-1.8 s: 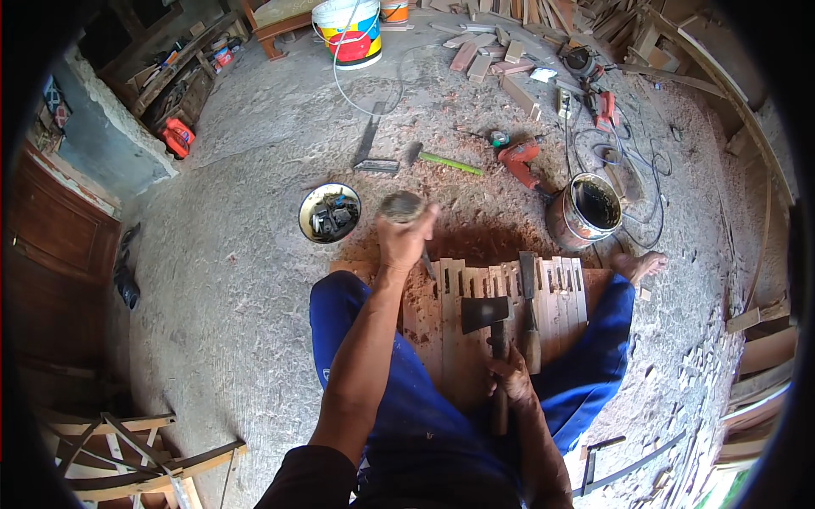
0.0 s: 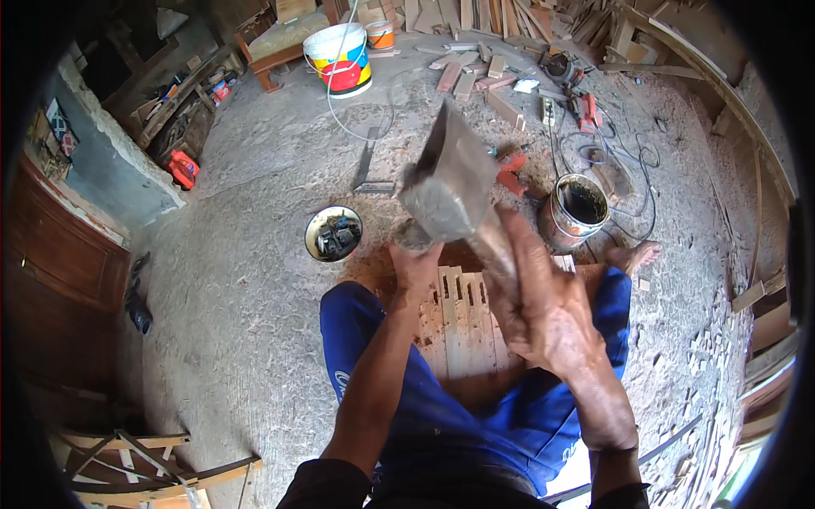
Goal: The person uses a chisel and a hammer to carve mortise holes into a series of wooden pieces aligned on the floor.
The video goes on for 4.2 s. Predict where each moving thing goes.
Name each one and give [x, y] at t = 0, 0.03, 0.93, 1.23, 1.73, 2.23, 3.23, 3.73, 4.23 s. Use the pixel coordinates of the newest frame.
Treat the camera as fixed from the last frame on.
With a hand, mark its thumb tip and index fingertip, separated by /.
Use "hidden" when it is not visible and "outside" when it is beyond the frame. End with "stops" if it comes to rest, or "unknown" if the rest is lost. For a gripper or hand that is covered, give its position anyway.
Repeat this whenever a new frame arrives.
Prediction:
chisel with a worn round wooden handle: [414, 238] [412, 237] [434, 277] [434, 237] hidden hidden [417, 183] [427, 228] [427, 228]
hatchet with a wooden handle: [474, 216] [474, 212] [470, 273] [636, 118] [438, 243] [463, 259] [497, 347] stops
left hand: [453, 240]/[442, 227] [452, 241]/[439, 227] [470, 262]/[457, 244] [453, 235]/[440, 230] [446, 236]/[433, 223] [452, 248]/[440, 237] [449, 176]/[441, 178] [458, 220]/[447, 229] [453, 225]/[445, 229]
right hand: [506, 294]/[508, 221] [508, 285]/[515, 209] [496, 320]/[492, 258] [551, 199]/[577, 149] [497, 300]/[480, 226] [502, 313]/[491, 244] [487, 376]/[502, 347] stops

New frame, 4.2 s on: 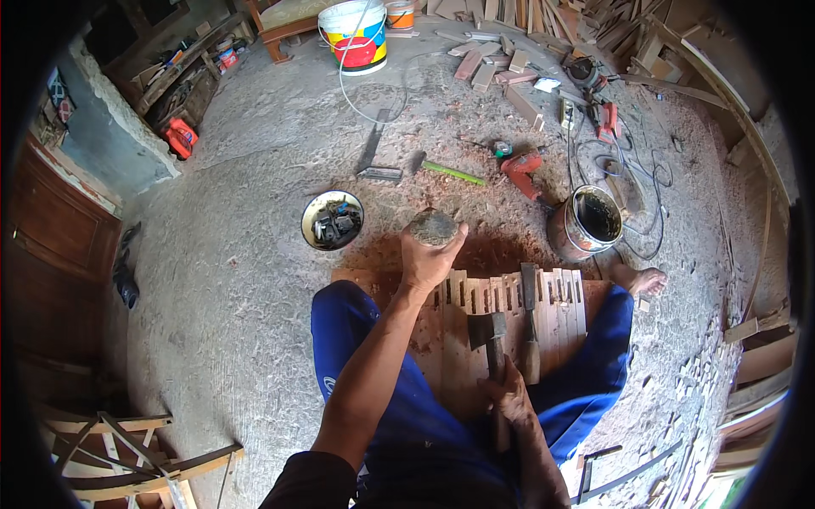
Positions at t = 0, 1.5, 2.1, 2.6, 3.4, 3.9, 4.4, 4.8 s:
chisel with a worn round wooden handle: [433, 230] [431, 232] [427, 256] [430, 229] [441, 243] [425, 224] [437, 245] [442, 233]
hatchet with a wooden handle: [494, 352] [519, 297] [461, 249] [547, 156] [612, 147] [644, 102] [483, 286] [685, 104]
left hand: [462, 229]/[453, 233] [456, 229]/[448, 231] [459, 251]/[450, 226] [456, 228]/[447, 225] [463, 244]/[452, 237] [454, 227]/[442, 220] [470, 252]/[461, 235] [462, 241]/[451, 231]
right hand: [481, 383]/[501, 357] [520, 350]/[536, 287] [507, 306]/[493, 241] [533, 254]/[561, 152] [531, 256]/[547, 173] [595, 238]/[639, 125] [513, 338]/[507, 274] [541, 211]/[565, 136]

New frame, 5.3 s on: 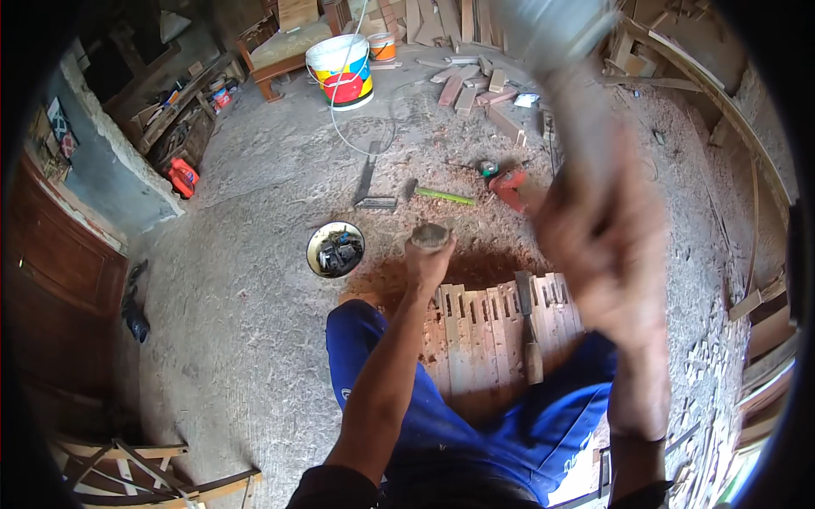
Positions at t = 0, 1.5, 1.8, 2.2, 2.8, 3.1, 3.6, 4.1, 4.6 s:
chisel with a worn round wooden handle: [429, 238] [435, 245] [432, 260] [420, 230] [365, 248] [421, 249] [428, 249] [439, 248] [430, 261]
hatchet with a wooden handle: [573, 95] [464, 181] [498, 265] [501, 348] [505, 255] [500, 338] [495, 355] [496, 355] [518, 292]
left hand: [452, 239]/[444, 235] [453, 228]/[447, 230] [436, 223]/[435, 227] [436, 194]/[431, 198] [389, 229]/[374, 228] [449, 241]/[440, 248] [454, 243]/[452, 247] [463, 244]/[454, 249] [456, 258]/[449, 260]
right hand: [553, 212]/[554, 126] [482, 224]/[483, 187] [496, 302]/[505, 265] [496, 375]/[503, 349] [488, 278]/[496, 271] [489, 365]/[500, 355] [484, 383]/[498, 364] [485, 381]/[495, 367] [509, 341]/[533, 285]

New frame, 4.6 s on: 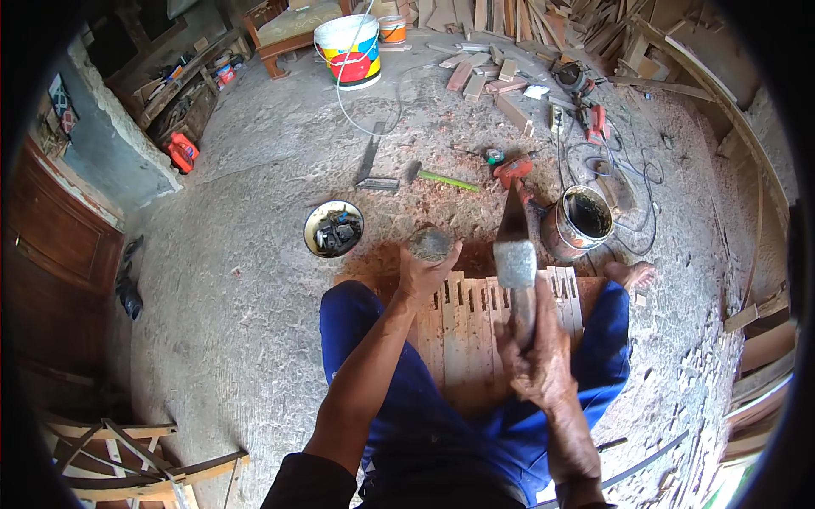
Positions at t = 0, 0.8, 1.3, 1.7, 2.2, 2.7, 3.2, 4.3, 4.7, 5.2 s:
chisel with a worn round wooden handle: [430, 247] [441, 254] [438, 270] [430, 267] [423, 221] [432, 237] [435, 245] [420, 213] [418, 215] [428, 225]
hatchet with a wooden handle: [520, 282] [561, 235] [580, 240] [481, 303] [464, 261] [498, 288] [494, 352] stops
left hand: [457, 245]/[449, 246] [468, 257]/[456, 246] [465, 266]/[455, 266] [460, 264]/[452, 251] [433, 218]/[438, 213] [440, 204]/[440, 201] [445, 204]/[443, 207] [445, 218]/[430, 194] [446, 209]/[436, 206] [455, 219]/[443, 217]
right hand: [508, 331]/[536, 276] [520, 284]/[538, 234] [534, 295]/[559, 235] [511, 351]/[509, 286] [491, 310]/[484, 250] [493, 321]/[501, 289] [480, 383]/[485, 364] [491, 374]/[488, 354] stops

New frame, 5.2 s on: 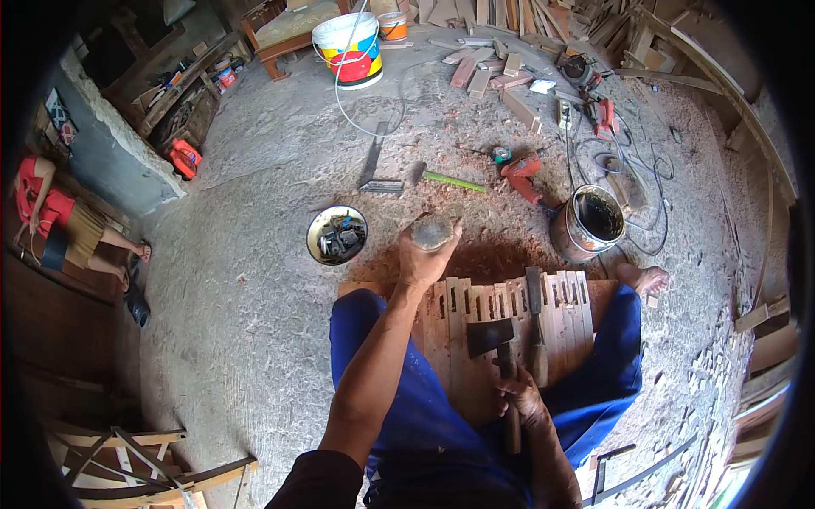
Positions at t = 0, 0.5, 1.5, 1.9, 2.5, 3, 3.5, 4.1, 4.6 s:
chisel with a worn round wooden handle: [430, 234] [424, 230] [439, 234] [435, 260] [451, 279] [463, 294] [422, 236] [432, 210] [430, 226]
hatchet with a wooden handle: [503, 358] [503, 358] [479, 243] [471, 261] [481, 266] [493, 283] [468, 232] [506, 331] [506, 363]
left hand: [459, 227]/[446, 225] [450, 224]/[444, 228] [464, 239]/[458, 226] [464, 247]/[459, 232] [468, 247]/[467, 235] [475, 268]/[468, 257] [450, 217]/[444, 208] [452, 208]/[449, 207] [448, 220]/[442, 220]
right hand: [499, 385]/[496, 365] [499, 385]/[496, 364] [503, 285]/[504, 224] [499, 301]/[494, 243] [510, 300]/[506, 252] [514, 320]/[511, 260] [502, 262]/[491, 218] [498, 369]/[510, 339] [499, 394]/[500, 375]

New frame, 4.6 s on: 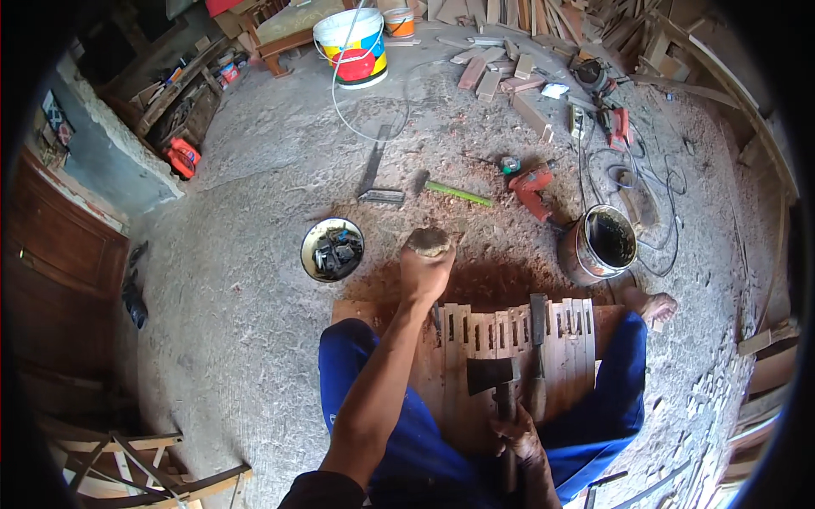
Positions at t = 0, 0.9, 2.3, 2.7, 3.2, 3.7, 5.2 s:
chisel with a worn round wooden handle: [429, 251] [428, 263] [422, 267] [412, 260] [412, 252] [426, 257] [433, 269]
hatchet with a wooden handle: [503, 394] [499, 397] [500, 391] [502, 392] [500, 391] [501, 391] [640, 223]
left hand: [449, 245]/[443, 244] [444, 223]/[439, 228] [453, 258]/[443, 262] [434, 242]/[430, 243] [436, 235]/[432, 226] [455, 246]/[452, 234] [458, 272]/[451, 260]
right hand: [494, 426]/[496, 405] [494, 426]/[494, 404] [496, 419]/[497, 399] [496, 418]/[498, 403] [495, 419]/[496, 399] [497, 419]/[498, 401] [537, 335]/[582, 254]

